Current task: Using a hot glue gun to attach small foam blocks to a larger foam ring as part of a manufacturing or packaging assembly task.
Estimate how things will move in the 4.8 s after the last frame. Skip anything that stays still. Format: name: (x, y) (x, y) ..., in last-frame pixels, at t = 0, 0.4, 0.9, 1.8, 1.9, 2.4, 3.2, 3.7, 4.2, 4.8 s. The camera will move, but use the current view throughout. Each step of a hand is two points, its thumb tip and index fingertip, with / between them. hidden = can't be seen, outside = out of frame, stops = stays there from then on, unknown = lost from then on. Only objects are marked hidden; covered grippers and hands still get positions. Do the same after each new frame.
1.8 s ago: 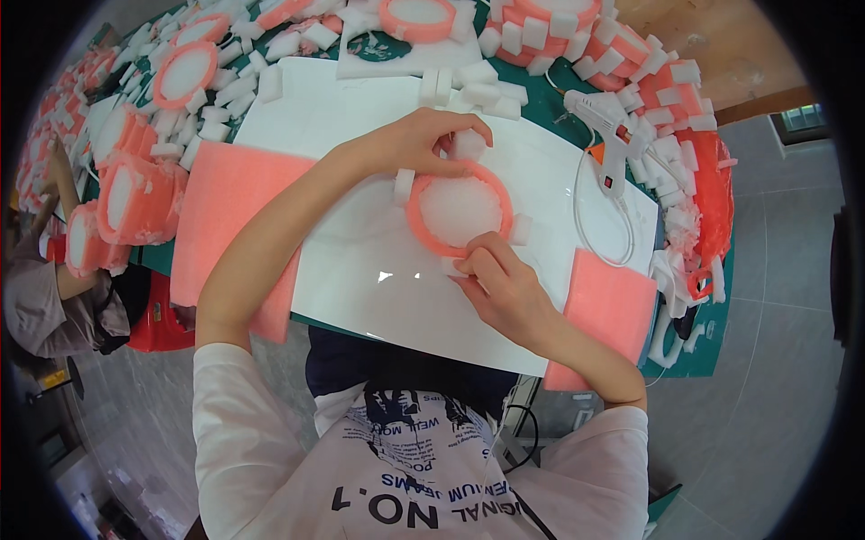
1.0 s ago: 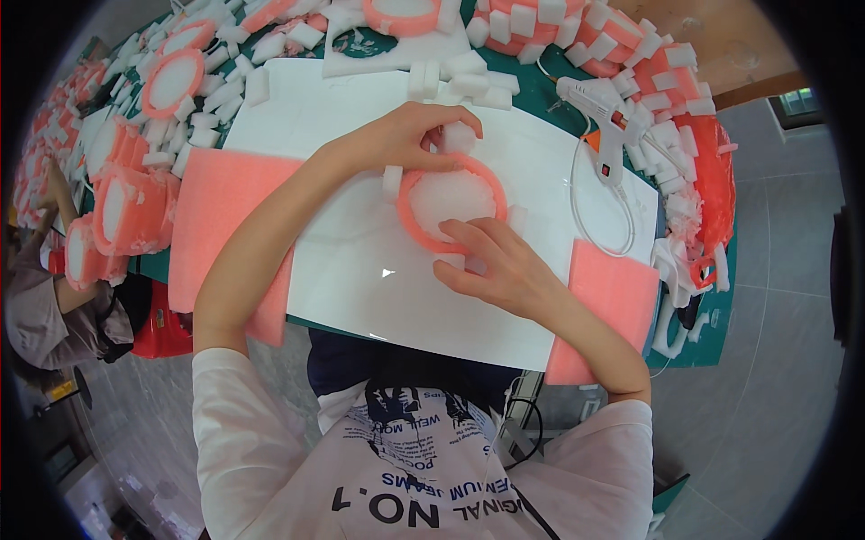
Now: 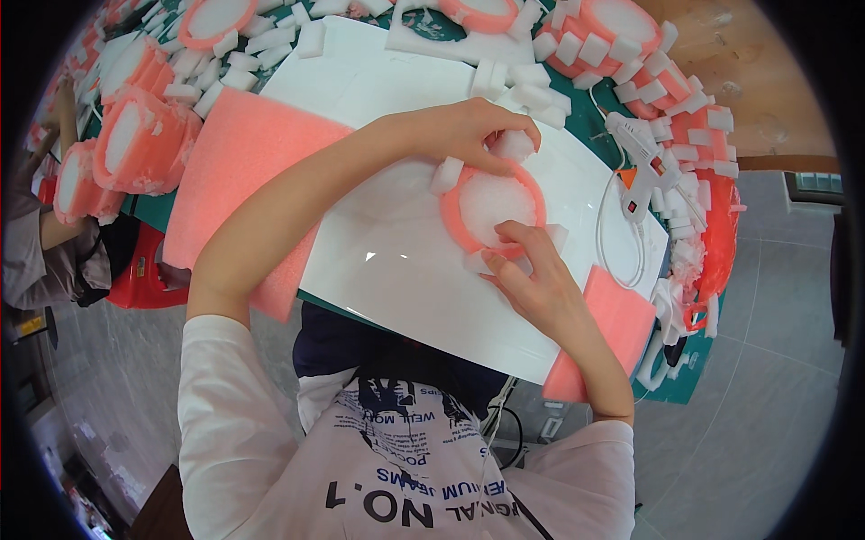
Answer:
small white foam block: (514, 144) (511, 144) (509, 145) (506, 148) (507, 148) (507, 149) (501, 154) stops
left hand: (511, 177)/(529, 153) (507, 176)/(528, 152) (501, 174)/(521, 149) (492, 175)/(522, 156) (492, 175)/(523, 157) (497, 165)/(524, 156) (502, 151)/(516, 156) stops
right hand: (498, 275)/(490, 259) (487, 271)/(484, 259) (474, 277)/(488, 235) (465, 275)/(478, 235) (462, 277)/(478, 235) (468, 277)/(482, 234) (467, 281)/(476, 243) (473, 272)/(472, 235) (473, 272)/(463, 233) (467, 271)/(440, 247)

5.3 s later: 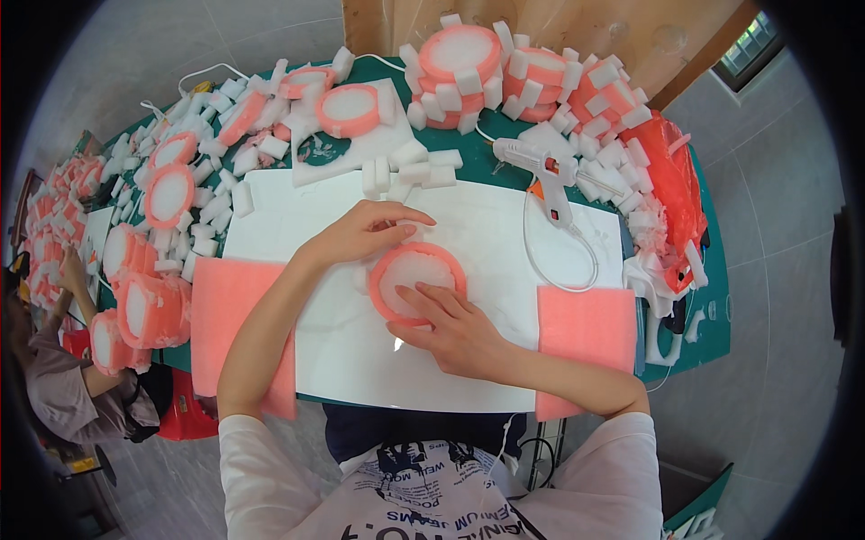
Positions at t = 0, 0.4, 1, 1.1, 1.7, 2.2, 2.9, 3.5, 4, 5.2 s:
left hand: (411, 232)/(427, 225) (409, 231)/(426, 223) (406, 233)/(430, 222) (409, 232)/(430, 218) (405, 251)/(425, 221) (405, 253)/(424, 223) (410, 254)/(430, 225) (397, 251)/(412, 225) (397, 250)/(411, 223) (407, 251)/(428, 212)

